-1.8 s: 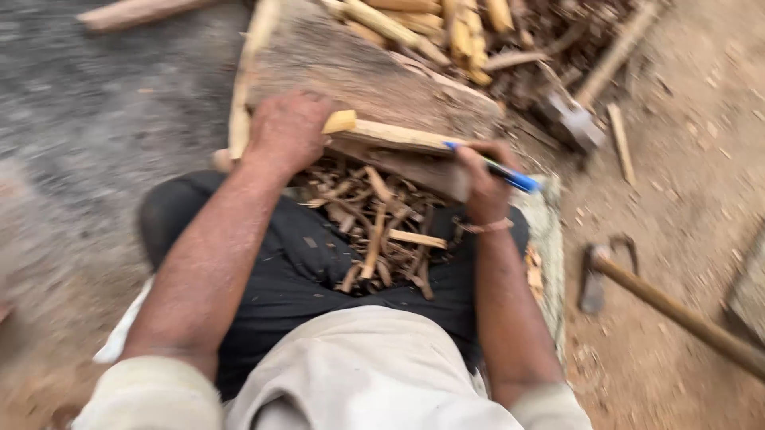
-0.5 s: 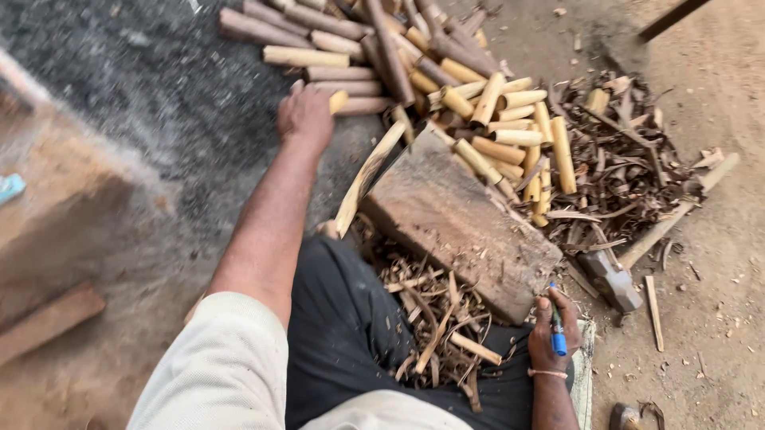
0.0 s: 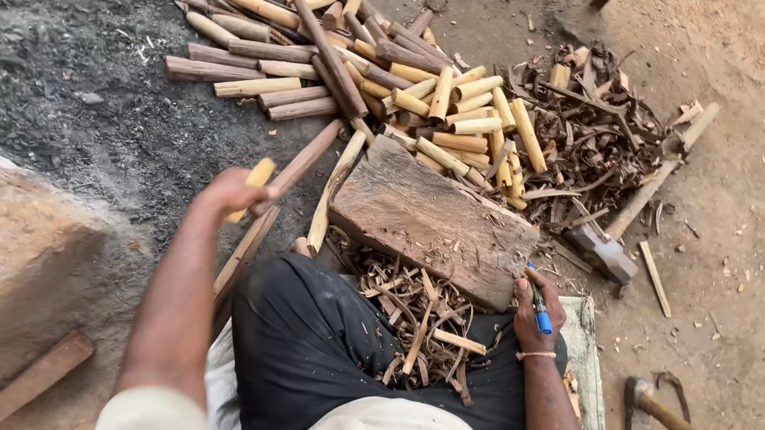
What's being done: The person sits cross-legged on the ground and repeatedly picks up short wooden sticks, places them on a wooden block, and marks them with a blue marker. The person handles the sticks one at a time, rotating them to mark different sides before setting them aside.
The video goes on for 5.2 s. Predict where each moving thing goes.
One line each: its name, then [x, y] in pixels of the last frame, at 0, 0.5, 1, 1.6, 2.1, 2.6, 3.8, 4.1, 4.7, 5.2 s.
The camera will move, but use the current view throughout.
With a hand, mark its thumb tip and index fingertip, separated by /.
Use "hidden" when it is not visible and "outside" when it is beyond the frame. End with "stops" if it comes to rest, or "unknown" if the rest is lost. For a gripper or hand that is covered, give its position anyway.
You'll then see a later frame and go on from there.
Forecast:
blue marker: [538, 301] [547, 319] [458, 248] [467, 238] [473, 239] [472, 233] [442, 238] [443, 234] [519, 278] [514, 282]
short yellow wooden piece: [250, 190] [324, 228] [355, 219] [384, 210] [379, 204] [371, 212] [373, 216] [372, 215] [370, 216] [469, 241]
long dark brown stick: [294, 168] [388, 238] [391, 232] [406, 219] [414, 219] [403, 226] [412, 234] stops
left hand: [273, 196]/[260, 194] [331, 248]/[327, 226] [359, 231]/[361, 217] [381, 221]/[378, 211] [373, 222]/[372, 204] [379, 220]/[376, 211] [374, 229]/[380, 213] [374, 229]/[380, 214] [375, 226]/[384, 212] [473, 246]/[470, 241]
right hand: [523, 281]/[532, 271] [532, 296]/[546, 285] [449, 255]/[448, 227] [452, 244]/[452, 217] [453, 248]/[458, 219] [450, 231]/[450, 213] [417, 232]/[419, 225] [416, 230]/[419, 225] [500, 263]/[512, 247] [498, 270]/[513, 252]

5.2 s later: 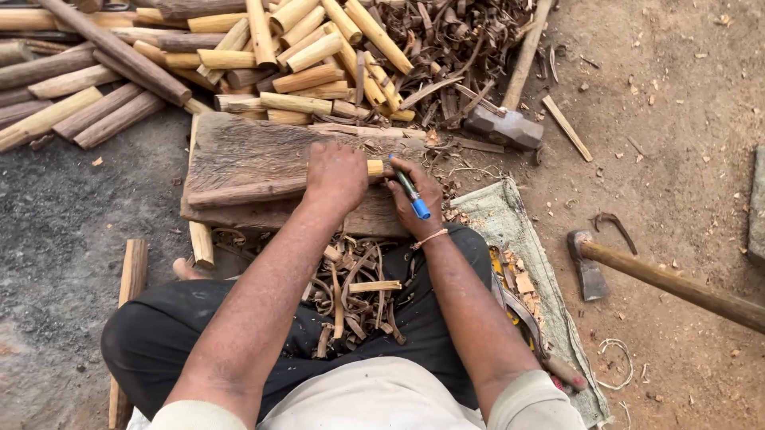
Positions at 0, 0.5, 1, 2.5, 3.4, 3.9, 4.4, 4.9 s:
blue marker: [409, 189] [434, 203] [322, 198] [343, 162] [300, 161] [299, 163] [325, 189] [427, 250]
short yellow wooden piece: [349, 168] [345, 170] [303, 170] [156, 195] [148, 197] [145, 196] [183, 200] [385, 268]
long dark brown stick: [287, 189] [278, 190] [266, 183] [258, 180] [261, 180] [256, 177] [240, 183] [288, 181]
left hand: [353, 172]/[352, 167] [354, 172]/[348, 165] [333, 201]/[340, 157] [214, 206]/[193, 183] [214, 202]/[190, 186] [215, 200]/[192, 186] [276, 209]/[257, 186] [252, 196]/[248, 175]
right hand: [389, 183]/[393, 158] [410, 187]/[411, 173] [334, 222]/[329, 211] [313, 170]/[318, 162] [270, 168]/[279, 166] [271, 171]/[277, 168] [321, 181]/[305, 167] [416, 240]/[397, 232]

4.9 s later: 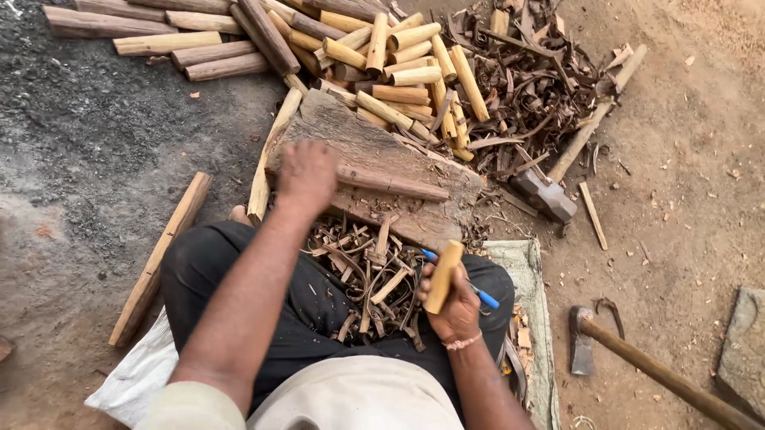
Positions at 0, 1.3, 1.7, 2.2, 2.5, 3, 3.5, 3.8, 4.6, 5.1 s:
blue marker: [464, 281] [369, 196] [344, 175] [347, 174] [351, 172] [381, 158] [376, 163] [432, 170] [433, 215] [421, 184]
short yellow wooden piece: [443, 276] [378, 175] stops
long dark brown stick: [361, 178] [308, 169] [310, 167] [312, 167] [311, 166] [313, 168] [311, 170] [312, 171] [144, 215] [152, 219]
left hand: [327, 178]/[331, 159] [281, 189]/[274, 174] [280, 191]/[275, 175] [282, 193]/[276, 176] [281, 189]/[275, 175] [279, 189]/[274, 172] [279, 190]/[274, 175] [278, 197]/[271, 177] [134, 266]/[112, 251] [130, 270]/[106, 256]
right hand: [458, 268]/[440, 256] [339, 191]/[340, 171] [314, 174]/[317, 161] [316, 176]/[317, 165] [324, 173]/[323, 165] [350, 160]/[353, 152] [349, 165]/[349, 158] [411, 156]/[412, 143] [407, 205]/[420, 181] [403, 180]/[413, 149]

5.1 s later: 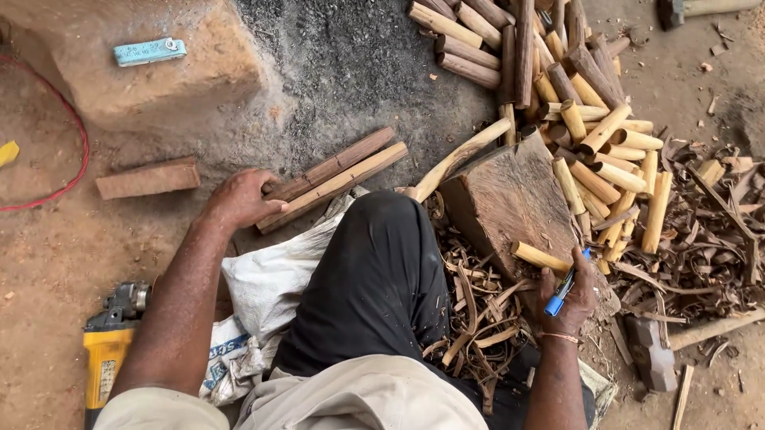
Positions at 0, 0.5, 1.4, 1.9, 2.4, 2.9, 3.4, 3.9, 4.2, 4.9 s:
blue marker: [567, 283] [574, 272] [569, 280] [560, 319] [592, 364] [618, 322] [567, 281] [595, 312] [592, 306] [581, 285]
short yellow wooden piece: [543, 258] [543, 258] [551, 254] [564, 286] [591, 315] [609, 269] [550, 236] [582, 259] [580, 255] [568, 233]
long dark brown stick: [323, 171] [300, 189] stops
short thick brown stick: [469, 53] [469, 53] [455, 76] [513, 186] [587, 210] [555, 216] [547, 209] [556, 220] stops
short brown stick: [470, 70] [470, 70] [459, 94] [471, 132] [488, 186] stops
left hand: [286, 202]/[274, 178] [604, 295]/[639, 270] [443, 86]/[441, 77] [469, 202]/[469, 180] [549, 237]/[538, 220] [538, 226]/[536, 210] [547, 217]/[545, 193] [555, 246]/[549, 218] [563, 256]/[540, 226] [567, 249]/[558, 227]
right hand: [548, 269]/[580, 249] [557, 260]/[578, 239] [550, 273]/[576, 246] [553, 298]/[575, 289] [587, 330]/[597, 319] [593, 286]/[611, 276] [535, 256]/[555, 238] [569, 280]/[584, 261] [565, 277]/[580, 257] [551, 254]/[568, 237]

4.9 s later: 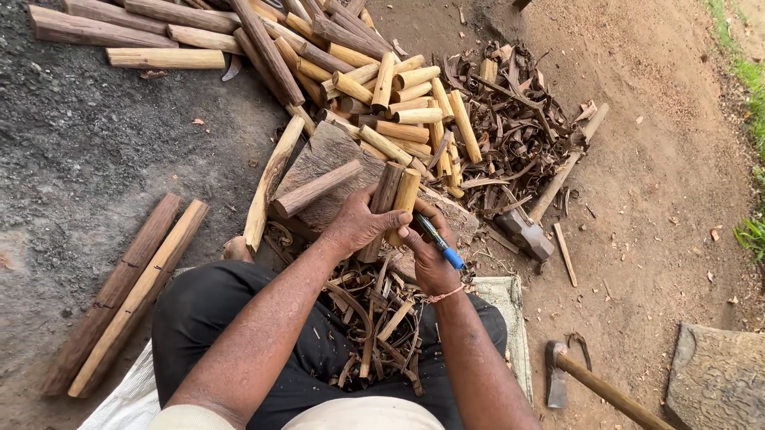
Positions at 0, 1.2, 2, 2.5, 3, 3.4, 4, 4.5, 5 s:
blue marker: [439, 240] [443, 241] [450, 235] [446, 278] [444, 273] [426, 266] [420, 262] [439, 244] [457, 289]
short yellow wooden piece: [404, 205] [407, 204] [393, 188] [392, 188] [390, 182] [383, 180] [380, 182] [387, 189] [429, 257]
short thick brown stick: [380, 211] [380, 214] [369, 201] [369, 200] [369, 196] [359, 195] [358, 197] [364, 201] [95, 227]
left hand: [409, 221]/[401, 195] [405, 208]/[403, 198] [391, 192]/[391, 183] [390, 190]/[390, 181] [389, 184]/[390, 174] [378, 182]/[380, 172] [377, 184]/[376, 174] [390, 199]/[390, 185] [149, 227]/[114, 210]
right hand: [402, 229]/[412, 201] [409, 227]/[414, 198] [434, 225]/[435, 202] [418, 259]/[419, 249] [414, 252]/[419, 247] [393, 244]/[404, 239] [387, 239]/[398, 236] [408, 228]/[426, 208] [430, 269]/[439, 253]

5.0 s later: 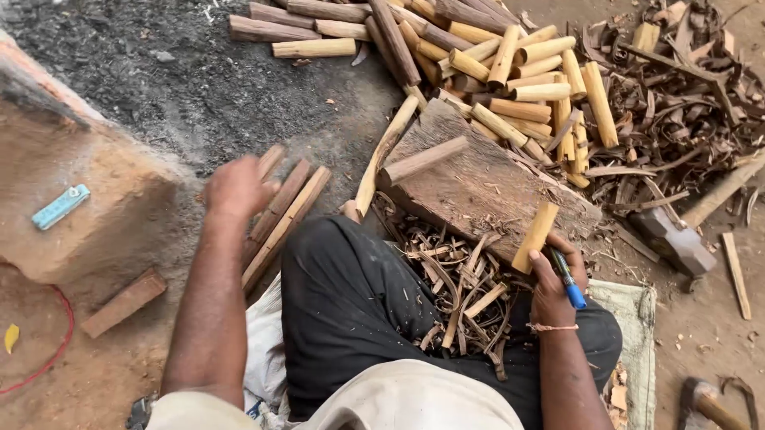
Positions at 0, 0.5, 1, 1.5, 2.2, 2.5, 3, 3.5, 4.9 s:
blue marker: [565, 276] [558, 282] [539, 242] [511, 200] [487, 179] [470, 167] [496, 200] [497, 191] [522, 187]
short yellow wooden piece: [535, 236] [530, 248] [513, 202] [483, 170] [469, 147] [446, 157] [446, 169] [444, 158] [442, 167]
short thick brown stick: [253, 177] [252, 218] stops
short brown stick: [424, 160] [448, 159] [488, 206] [458, 169] [449, 149] [449, 167] [458, 182] [439, 169] [469, 177]
left hand: [286, 178]/[265, 163] [443, 177]/[435, 148] [479, 196]/[479, 156] [473, 167]/[480, 130] [462, 151]/[451, 124] [433, 174]/[440, 133] [440, 180]/[447, 148] [456, 178]/[462, 144] [445, 190]/[464, 156]
right hand: [534, 250]/[548, 234] [529, 263]/[545, 248] [509, 224]/[529, 199] [481, 192]/[496, 165] [458, 189]/[479, 145] [462, 158]/[453, 146] [469, 205]/[479, 171] [487, 192]/[479, 163] [491, 182]/[496, 174]

